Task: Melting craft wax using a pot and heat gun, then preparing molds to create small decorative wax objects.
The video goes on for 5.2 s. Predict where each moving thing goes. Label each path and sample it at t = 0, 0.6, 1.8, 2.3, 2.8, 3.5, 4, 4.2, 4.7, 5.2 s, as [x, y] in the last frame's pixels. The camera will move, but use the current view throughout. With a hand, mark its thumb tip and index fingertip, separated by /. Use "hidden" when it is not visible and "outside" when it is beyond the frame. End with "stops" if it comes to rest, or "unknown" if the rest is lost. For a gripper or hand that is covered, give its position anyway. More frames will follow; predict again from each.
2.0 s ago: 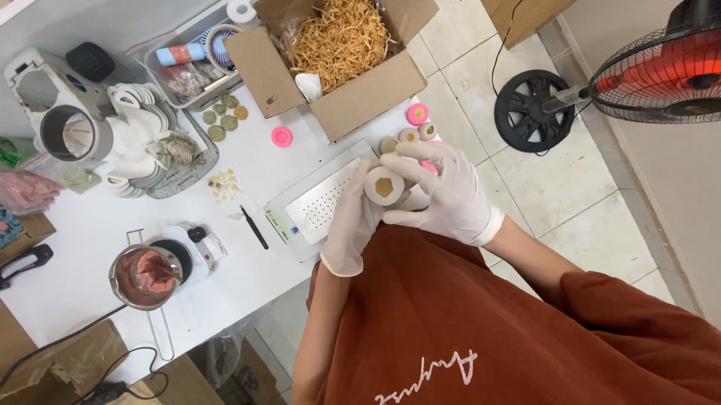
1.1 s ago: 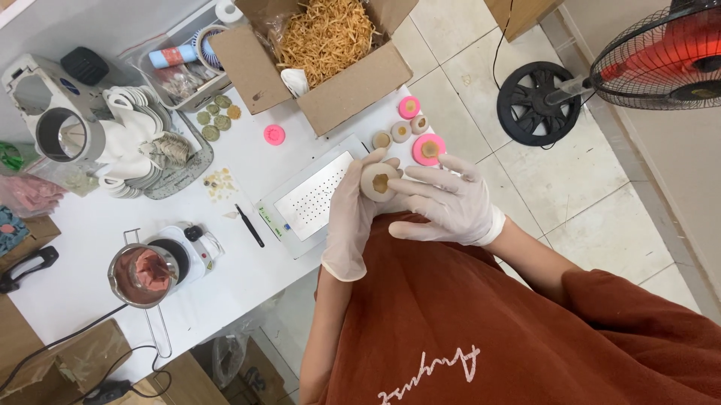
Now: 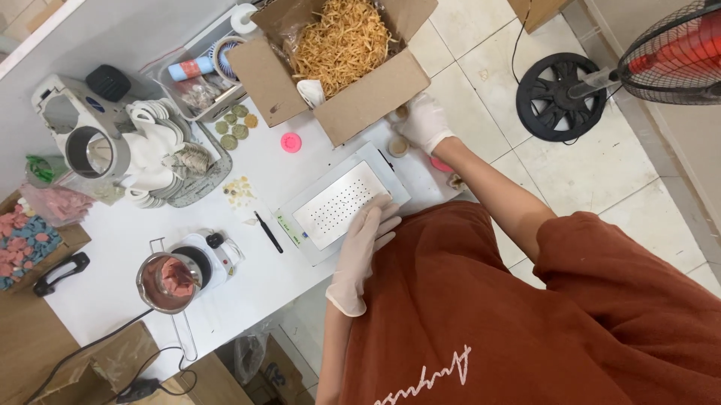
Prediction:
medium round pink silicone mold: [420, 108] [420, 108] [420, 108] [420, 108] [419, 103] [454, 94] [309, 201] [258, 217] [225, 190] [318, 214]
small tan wax rose: [421, 108] [421, 108] [421, 108] hidden hidden [458, 93] hidden hidden hidden hidden
left hand: [374, 209]/[388, 197] [367, 205]/[379, 195] [363, 204]/[377, 198] [365, 204]/[378, 196] [364, 202]/[377, 193] [370, 179]/[372, 168] [331, 180]/[319, 156] [273, 200]/[259, 176] [229, 181]/[208, 142] [87, 201]/[115, 153]
right hand: [389, 115]/[400, 108] [397, 176]/[409, 161] [414, 171]/[421, 156] [411, 140]/[433, 139] [414, 121]/[430, 117] [450, 114]/[458, 83] [337, 214]/[311, 171] [300, 202]/[288, 156] [251, 185]/[253, 166] [323, 212]/[315, 197]

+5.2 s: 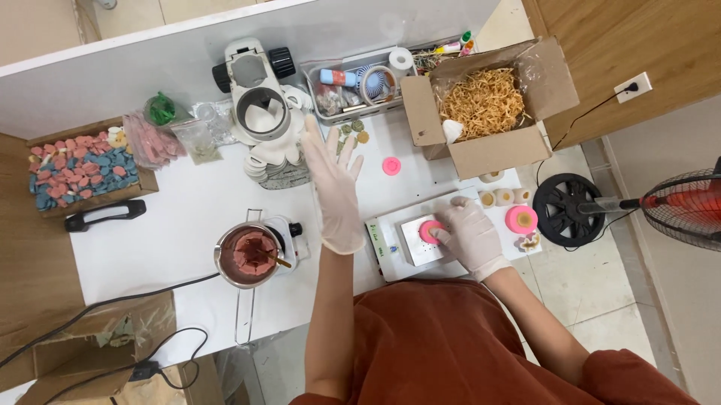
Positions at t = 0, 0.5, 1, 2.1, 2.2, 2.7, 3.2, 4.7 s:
medium round pink silicone mold: [431, 232] [433, 221] [433, 221] [433, 221] [434, 220] [436, 218] [459, 189] [472, 168]
small tan wax rose: hidden hidden hidden hidden hidden [429, 221] [451, 194] [458, 176]
left hand: [301, 141]/[310, 114] [329, 92]/[338, 58] [265, 89]/[297, 44] [509, 221]/[491, 218] [492, 238]/[466, 203] [435, 239]/[420, 201] [446, 212]/[431, 175] [449, 178]/[447, 163]
right hand: [433, 232]/[428, 216] [349, 237]/[364, 236] [365, 243]/[371, 244] [570, 101]/[502, 73] [581, 120]/[519, 102] [459, 221]/[458, 203] [465, 192]/[459, 180] [478, 178]/[473, 158]

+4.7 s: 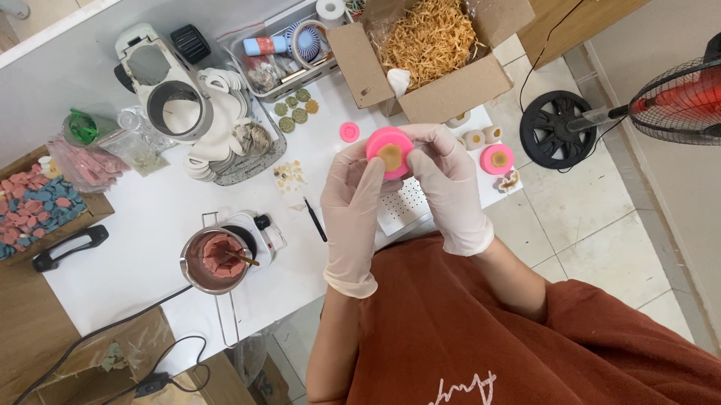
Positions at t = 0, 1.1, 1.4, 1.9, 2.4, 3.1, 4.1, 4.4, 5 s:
medium round pink silicone mold: [390, 153] [391, 170] [390, 150] [394, 187] [425, 239] [429, 252] [435, 263] [447, 277] [460, 311]
small tan wax rose: [390, 156] [393, 174] [399, 186] [411, 209] [424, 236] [433, 250] [438, 257] [455, 280] [475, 325]
left hand: [377, 162]/[375, 145] [364, 170]/[373, 168] [363, 167]/[359, 144] [398, 203]/[383, 159] [410, 268]/[409, 246] [414, 269]/[422, 271] [413, 293]/[390, 264] [430, 305]/[396, 281] [453, 348]/[418, 302]
right hand: [410, 154]/[402, 133] [416, 155]/[402, 150] [401, 171]/[403, 137] [423, 197]/[411, 143] [430, 242]/[451, 221] [434, 265]/[467, 239] [480, 270]/[476, 239] [498, 286]/[499, 247] [489, 334]/[518, 305]

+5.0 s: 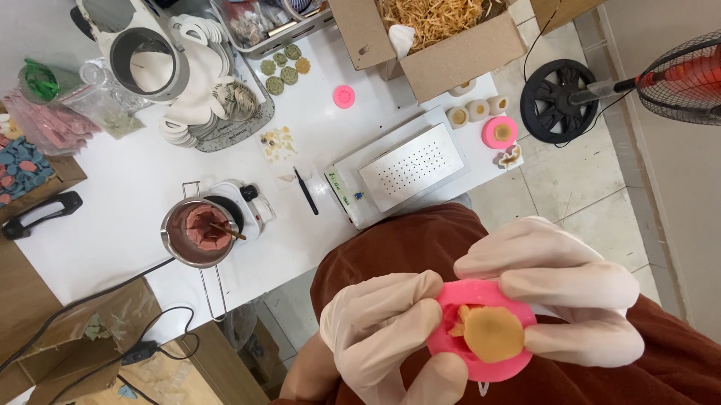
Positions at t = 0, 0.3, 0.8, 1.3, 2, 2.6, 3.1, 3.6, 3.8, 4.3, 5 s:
medium round pink silicone mold: [482, 330] [479, 321] [474, 307] [466, 290] [437, 296] [411, 198] [398, 192] stops
small tan wax rose: [490, 333] [488, 320] [483, 300] [479, 290] [439, 306] [408, 186] [397, 182] stops
left hand: [465, 360]/[425, 304] [464, 350]/[422, 294] [455, 324]/[410, 286] [446, 316]/[406, 275] [406, 316]/[406, 271] [405, 212]/[394, 198] [395, 201]/[387, 187] [395, 203]/[389, 190] [395, 202]/[390, 190] [394, 200]/[390, 191] [394, 200]/[388, 195]
right hand: [502, 339]/[542, 313] [502, 322]/[540, 306] [492, 286]/[532, 271] [479, 300]/[512, 271] [448, 299]/[462, 293] [415, 207]/[427, 188] [402, 199]/[410, 186] [402, 196]/[412, 184] [401, 196]/[412, 185] [400, 198]/[409, 187] [401, 197]/[418, 196]

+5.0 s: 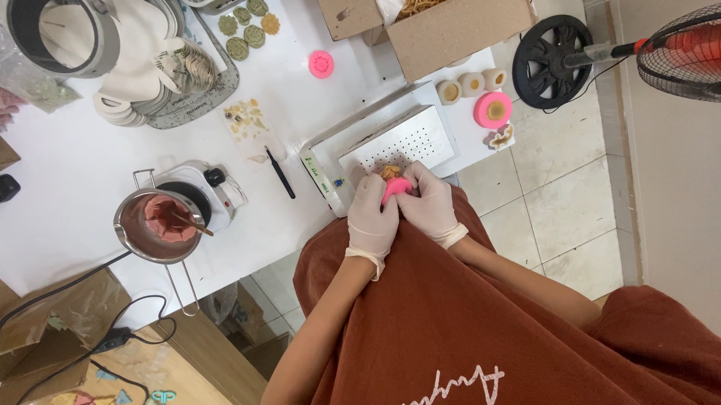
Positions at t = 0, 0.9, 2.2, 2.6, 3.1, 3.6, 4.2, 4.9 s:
medium round pink silicone mold: [397, 188] [404, 190] [417, 219] [434, 144] stops
small tan wax rose: [391, 172] [381, 165] [381, 165] [381, 165] [381, 165] [376, 174] [329, 174] [283, 107]
left hand: [389, 195]/[383, 191] [395, 199]/[388, 197] [397, 223]/[393, 226] [354, 198]/[332, 174] [359, 202]/[341, 178] [352, 203]/[335, 182] [289, 184]/[324, 159] [254, 157]/[276, 135]
right hand: [397, 190]/[415, 189] [404, 194]/[410, 176] [412, 242]/[423, 213] [431, 172]/[436, 134] [370, 190]/[383, 159] [370, 188]/[371, 167] [334, 209]/[322, 172] [280, 123]/[272, 88]

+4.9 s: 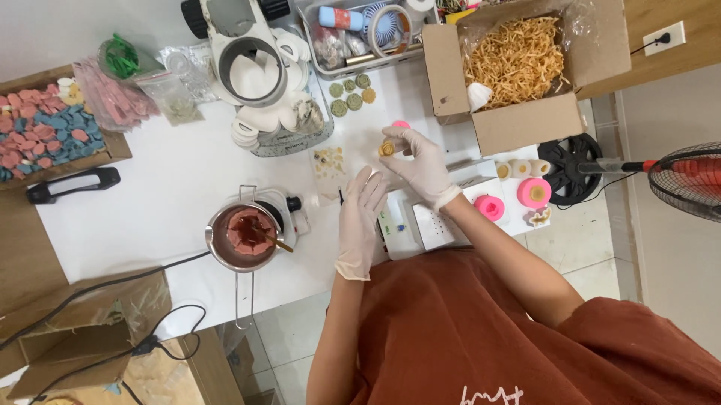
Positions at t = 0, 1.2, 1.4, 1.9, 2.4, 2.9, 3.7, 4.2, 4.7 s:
medium round pink silicone mold: [489, 208] [489, 208] [489, 208] [489, 208] [481, 196] [443, 208] [311, 282] [254, 266] [256, 230]
small tan wax rose: [386, 149] [370, 79] stops
left hand: [355, 183]/[370, 170] [343, 204]/[356, 194] [343, 204]/[356, 194] [348, 203]/[358, 193] [394, 202]/[405, 195] [461, 219]/[451, 194] [296, 340]/[286, 316] [212, 312]/[210, 291] [208, 276]/[211, 265]
right hand: [383, 160]/[384, 133] [385, 91]/[397, 74] [383, 89]/[396, 73] [385, 104]/[383, 85] [484, 223]/[498, 170] [468, 242]/[470, 203] [328, 343]/[313, 342] [247, 325]/[230, 309] [234, 276]/[232, 258]

